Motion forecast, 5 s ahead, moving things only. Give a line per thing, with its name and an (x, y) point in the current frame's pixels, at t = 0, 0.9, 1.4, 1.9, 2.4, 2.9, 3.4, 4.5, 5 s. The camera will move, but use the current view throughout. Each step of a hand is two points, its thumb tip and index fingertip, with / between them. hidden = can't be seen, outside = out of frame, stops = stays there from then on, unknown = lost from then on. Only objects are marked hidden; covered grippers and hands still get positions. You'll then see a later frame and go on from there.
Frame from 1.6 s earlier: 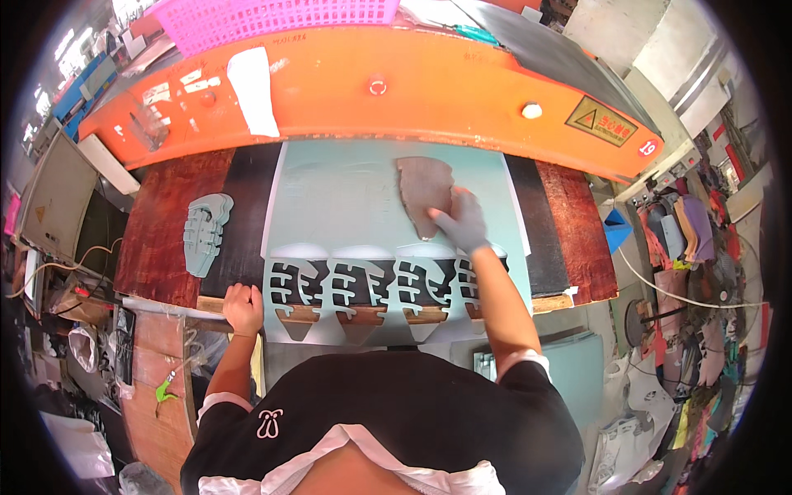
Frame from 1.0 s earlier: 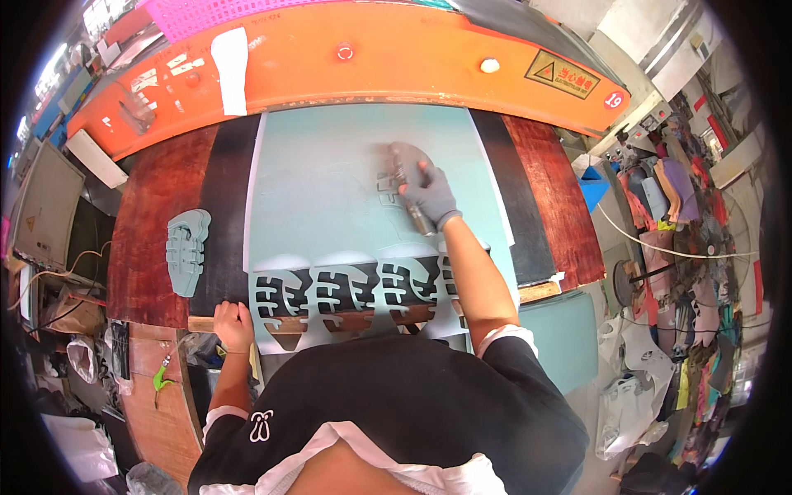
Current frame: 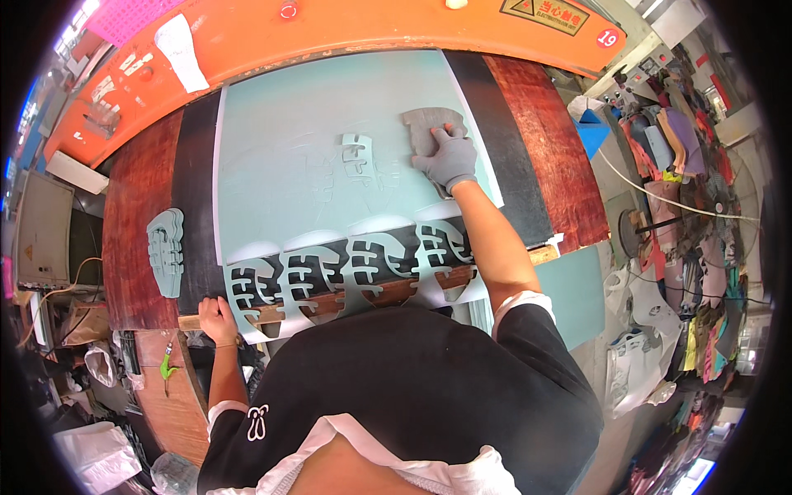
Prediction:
grey metal cutting die: (436, 144) (438, 147) (438, 147) (438, 147) (438, 147) (438, 147) (438, 147) (528, 164) (538, 193)
red wooden sliding table with black mat: (340, 183) (349, 179) (341, 185) (339, 190) (346, 224) (333, 196) (347, 182) (352, 185) (334, 179)
left hand: (219, 297)/(220, 311) (219, 296)/(220, 310) (216, 293)/(216, 305) (214, 280)/(214, 292) (210, 289)/(211, 299) (208, 276)/(206, 284) (216, 290)/(216, 300) (223, 309)/(223, 321) (221, 281)/(225, 289)
right hand: (416, 163)/(436, 131) (504, 212)/(516, 205) (512, 225)/(516, 230) (519, 187)/(515, 184) (507, 218)/(509, 218) (498, 221)/(499, 221) (516, 223)/(517, 228) (514, 172)/(535, 151) (498, 228)/(499, 229)

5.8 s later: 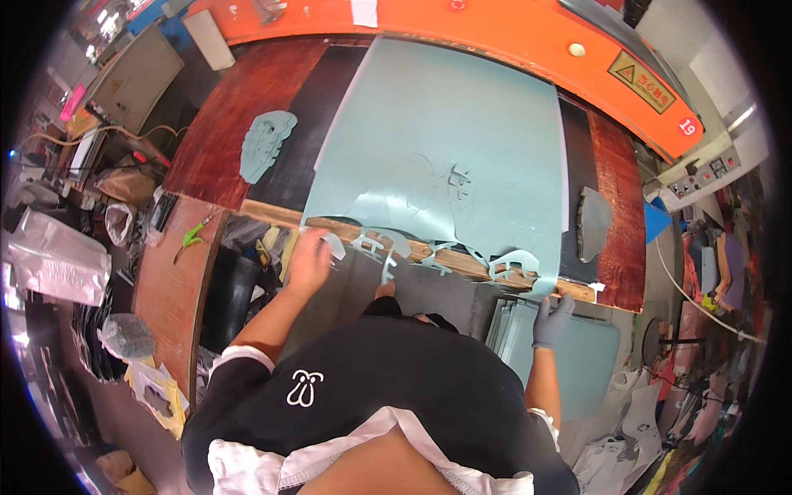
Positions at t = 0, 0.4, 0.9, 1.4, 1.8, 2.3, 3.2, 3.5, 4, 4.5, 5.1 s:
large teal material sheet: (445, 161) (432, 151) (398, 132) (407, 137) (409, 130) (427, 136) (425, 131) (428, 124) (425, 131) (440, 142) (456, 148)
bunch of teal cut-out shoe pieces: hidden hidden (358, 189) (416, 125) (471, 36) (408, 176) (408, 200) (428, 164) (475, 93) (503, 124) (472, 208)
left hand: (328, 250)/(325, 235) (321, 182)/(315, 180) (332, 179)/(352, 186) (337, 187)/(352, 193) (334, 192)/(347, 195) (373, 209)/(373, 212) (391, 193)/(408, 209) (392, 196)/(407, 211) (392, 196)/(405, 211) (375, 196)/(376, 191) (446, 204)/(456, 219)
right hand: (545, 297)/(558, 291) (453, 240)/(460, 220) (354, 219)/(352, 179) (435, 93)/(431, 105) (477, 29)/(471, 42) (414, 201)/(416, 194) (406, 232)/(410, 199) (456, 157)/(463, 170) (504, 67)/(503, 75) (518, 148)/(522, 138) (471, 229)/(473, 216)

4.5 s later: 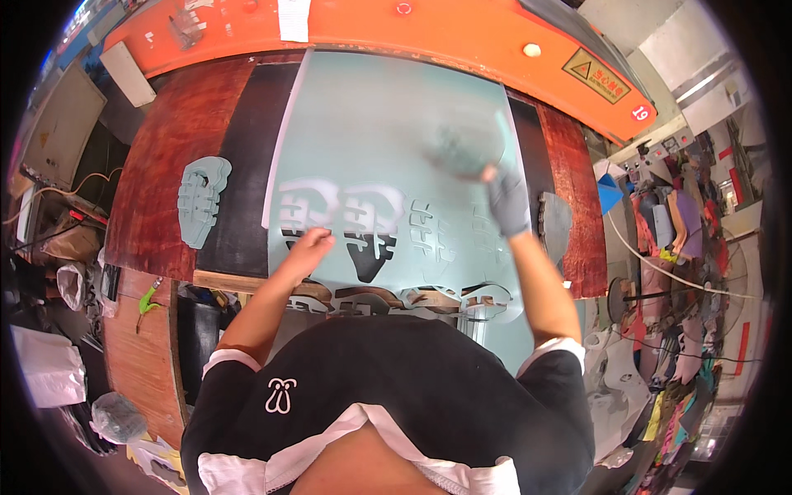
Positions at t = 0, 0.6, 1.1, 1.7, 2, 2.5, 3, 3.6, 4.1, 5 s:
large teal material sheet: (394, 173) (410, 178) (401, 170) (410, 173) (423, 176) (419, 174) (407, 172) (405, 171) (395, 176) (395, 176)
bunch of teal cut-out shoe pieces: (464, 151) (436, 242) (465, 191) (540, 131) (487, 222) (487, 228) (509, 197) (571, 143) (497, 193) (368, 189)
left hand: (331, 241)/(331, 233) (408, 239)/(419, 250) (406, 240)/(417, 254) (408, 247)/(413, 253) (416, 267)/(414, 245) (460, 240)/(465, 253) (457, 240)/(465, 253) (455, 245)/(451, 248) (512, 180)/(508, 169) (368, 170)/(388, 187)
right hand: (482, 177)/(485, 164) (439, 264)/(440, 251) (500, 188)/(494, 196) (561, 150)/(555, 145) (498, 258)/(500, 249) (490, 268)/(494, 252) (546, 196)/(535, 199) (615, 137)/(601, 132) (551, 150)/(527, 155) (399, 172)/(389, 164)

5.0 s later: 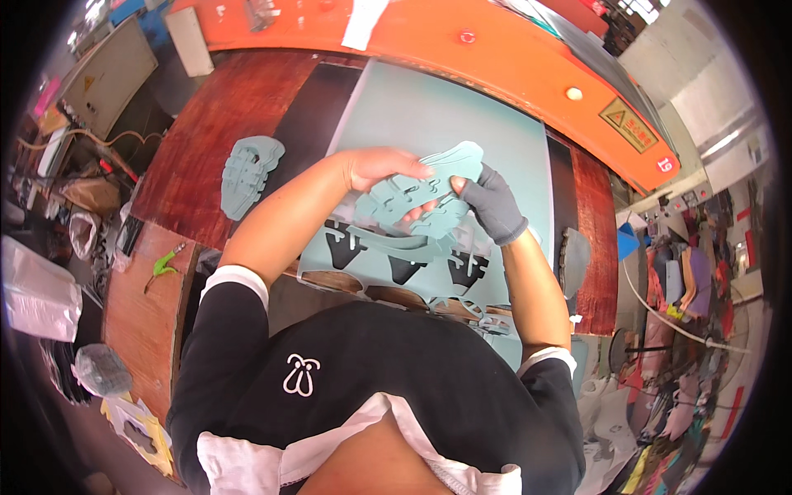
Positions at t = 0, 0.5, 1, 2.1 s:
bunch of teal cut-out shoe pieces: (421, 192) (372, 138) (252, 161) (250, 164)
left hand: (429, 173)/(440, 193) (275, 207)/(262, 193) (246, 217)/(226, 204) (255, 202)/(236, 187)
right hand: (453, 180)/(444, 173) (385, 103)/(382, 101) (242, 179)/(241, 173) (408, 183)/(420, 163)

